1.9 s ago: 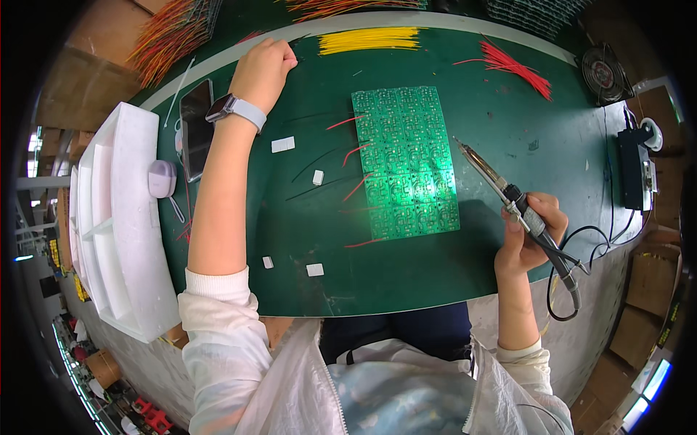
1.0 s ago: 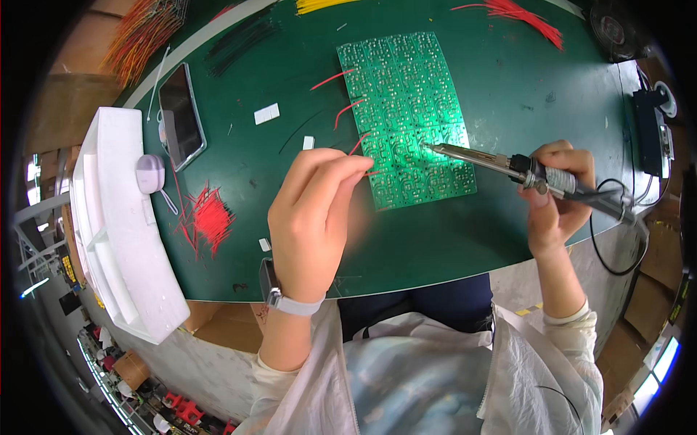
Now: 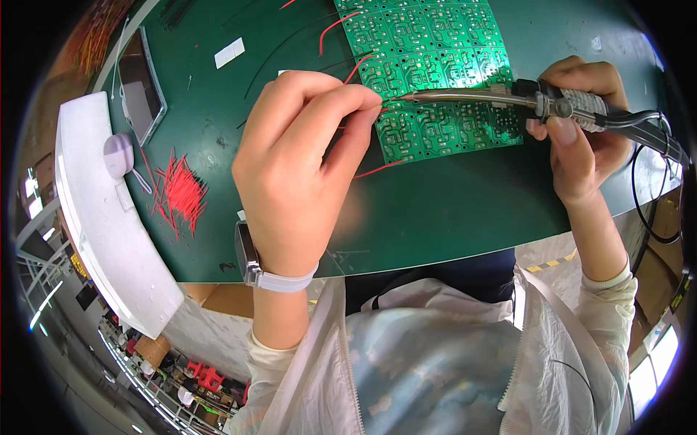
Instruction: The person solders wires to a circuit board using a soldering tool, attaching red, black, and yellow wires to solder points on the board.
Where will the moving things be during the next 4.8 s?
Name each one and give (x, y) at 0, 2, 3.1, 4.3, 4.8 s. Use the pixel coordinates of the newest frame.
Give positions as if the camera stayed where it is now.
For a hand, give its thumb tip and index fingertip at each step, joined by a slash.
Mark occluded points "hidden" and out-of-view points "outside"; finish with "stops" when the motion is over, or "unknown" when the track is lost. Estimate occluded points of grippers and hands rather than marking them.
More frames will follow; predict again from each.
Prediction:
soldering iron with solder feeder: (561, 105) (560, 119) (575, 126) (560, 117) (562, 119)
black wire: (386, 100) hidden (320, 134) stops
right hand: (556, 122)/(560, 76) (550, 136)/(561, 87) (563, 137)/(578, 99) (539, 129)/(564, 95) (540, 129)/(566, 94)

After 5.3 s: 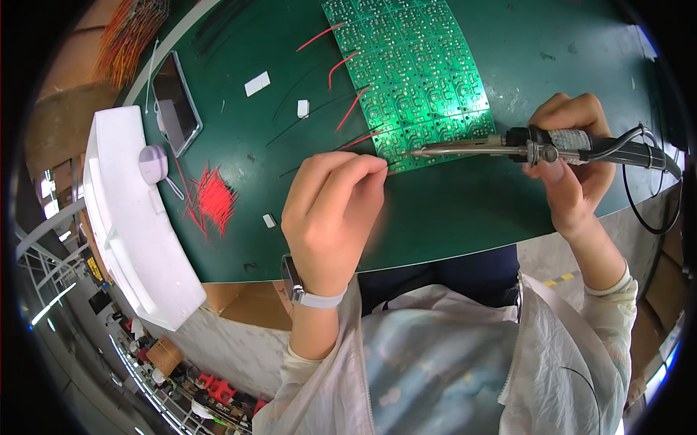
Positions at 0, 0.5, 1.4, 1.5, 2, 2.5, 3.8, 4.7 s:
soldering iron with solder feeder: (553, 144) (535, 162) (527, 158) (527, 159) (527, 165) (528, 169) (531, 198) (533, 192)
left hand: (371, 176)/(368, 161) (367, 173)/(375, 162) (366, 171)/(372, 161) (367, 172)/(372, 162) (368, 172)/(374, 163) (364, 171)/(373, 161) (376, 178)/(381, 167) (375, 179)/(384, 169)
right hand: (540, 159)/(545, 116) (521, 173)/(533, 133) (519, 174)/(530, 133) (518, 175)/(527, 132) (517, 180)/(530, 139) (519, 186)/(535, 142) (505, 239)/(541, 173) (512, 222)/(543, 168)

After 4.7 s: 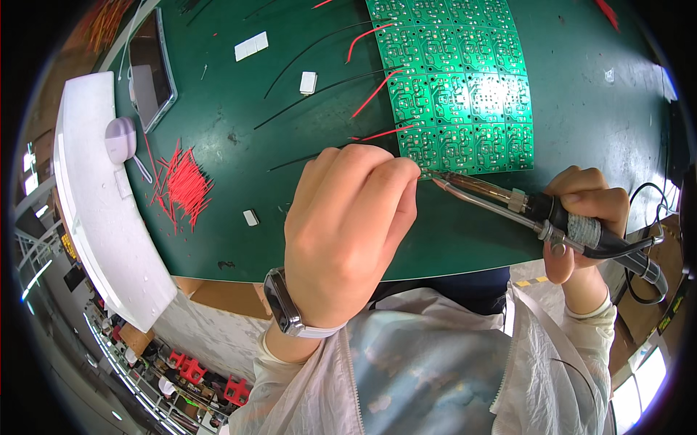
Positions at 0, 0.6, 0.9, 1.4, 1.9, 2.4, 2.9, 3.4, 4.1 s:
soldering iron with solder feeder: (562, 221) (566, 220) (578, 220) (588, 210) (608, 14) (604, 20) (604, 15) (595, 13) (560, 10)
black wire: (423, 170) (422, 170) hidden hidden hidden hidden hidden hidden (358, 214)
yellow wire: hidden hidden hidden hidden hidden hidden hidden outside (338, 4)
left hand: (386, 178)/(402, 170) (386, 181)/(401, 172) (388, 181)/(403, 171) (396, 178)/(399, 169) (379, 196)/(378, 188) outside outside outside (352, 10)/(348, 1)
right hand: (534, 248)/(575, 199) (538, 243)/(576, 198) (564, 241)/(587, 200) (564, 230)/(600, 192) (591, 6)/(600, 4) (591, 7)/(602, 12) outside/(602, 8) (585, 5)/(596, 8) (557, 4)/outside

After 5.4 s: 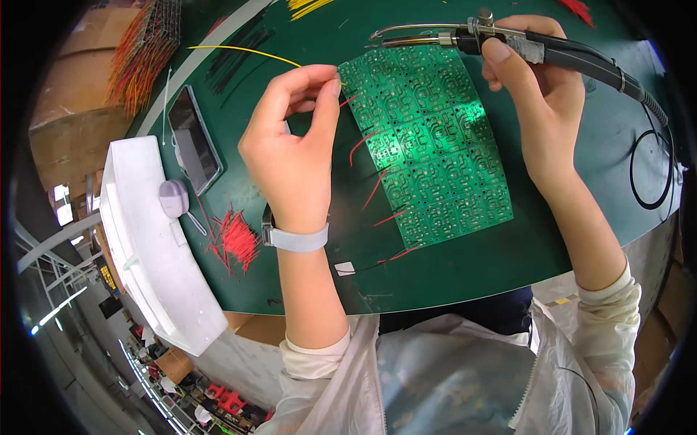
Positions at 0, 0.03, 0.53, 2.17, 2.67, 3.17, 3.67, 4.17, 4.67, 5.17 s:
soldering iron with solder feeder: (501, 43) (499, 45) (495, 56) (485, 60) (485, 61) (490, 63) (499, 63) (522, 47) (526, 37) (521, 42)
yellow wire: (265, 53) (265, 53) (289, 50) (289, 46) (290, 45) (290, 46) (291, 46) (276, 90) (308, 94) (308, 94)
left hand: (331, 83)/(325, 72) (334, 83)/(327, 71) (349, 81)/(337, 65) (356, 80)/(339, 60) (351, 81)/(344, 65) unknown
right hand: (494, 44)/(496, 30) (492, 45)/(495, 31) (484, 58)/(500, 47) (478, 63)/(493, 51) (479, 68)/(491, 52) (477, 75)/(493, 55) (492, 67)/(507, 49) (516, 51)/(515, 34) (521, 39)/(525, 27) (520, 42)/(526, 36)

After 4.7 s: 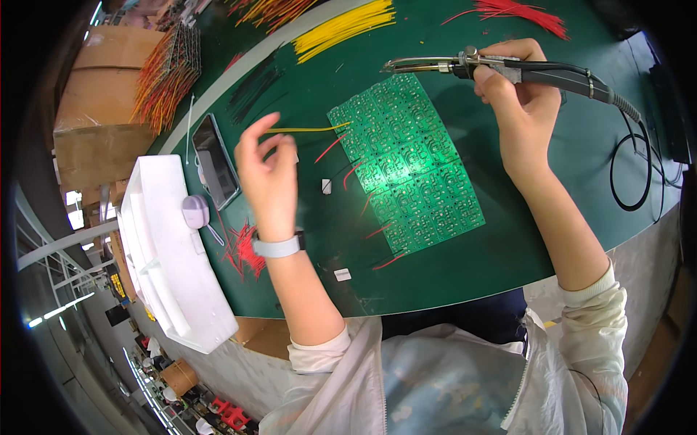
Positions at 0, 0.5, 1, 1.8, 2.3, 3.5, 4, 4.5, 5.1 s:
soldering iron with solder feeder: (486, 67) (479, 73) (477, 73) (478, 82) (480, 98) (464, 118) (458, 120) stops
yellow wire: hidden hidden hidden (264, 148) (291, 177) hidden (298, 181) stops
left hand: (284, 138)/(275, 118) (374, 30)/(371, 19) (372, 23)/(370, 12) (321, 134)/(313, 119) (344, 147)/(333, 139) unknown
right hand: (481, 69)/(485, 58) (477, 74)/(485, 67) (475, 78)/(484, 70) (481, 83)/(479, 71) (479, 100)/(476, 84) (456, 131)/(473, 104) (450, 135)/(470, 106) (446, 135)/(466, 106) (453, 138)/(472, 109)

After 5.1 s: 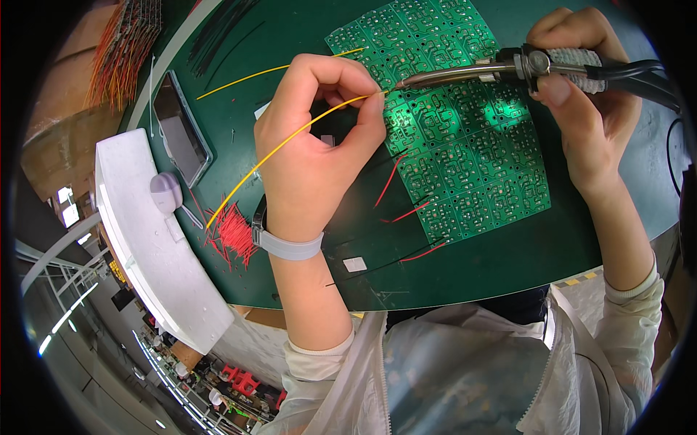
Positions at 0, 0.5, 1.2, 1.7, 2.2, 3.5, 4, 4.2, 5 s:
soldering iron with solder feeder: (548, 66) (556, 68) (578, 38) (579, 28) hidden hidden (587, 72) (596, 101) (587, 104)
green circuit board: (449, 120) (449, 120) (449, 120) (448, 117) (463, 83) stops
yellow wire: (284, 142) (286, 143) (371, 102) stops
yellow wire: hidden hidden hidden hidden hidden outside (361, 109) (366, 110) (381, 112)
left hand: (368, 104)/(359, 84) (368, 105)/(358, 85) (335, 129)/(337, 103) (388, 165)/(375, 107) (451, 180)/(391, 57) outside (385, 98)/(380, 89) (389, 99)/(386, 89) (395, 103)/(397, 88)
right hand: (543, 85)/(556, 50) (540, 89)/(560, 50) (577, 50)/(580, 34) (583, 33)/(581, 21) unknown

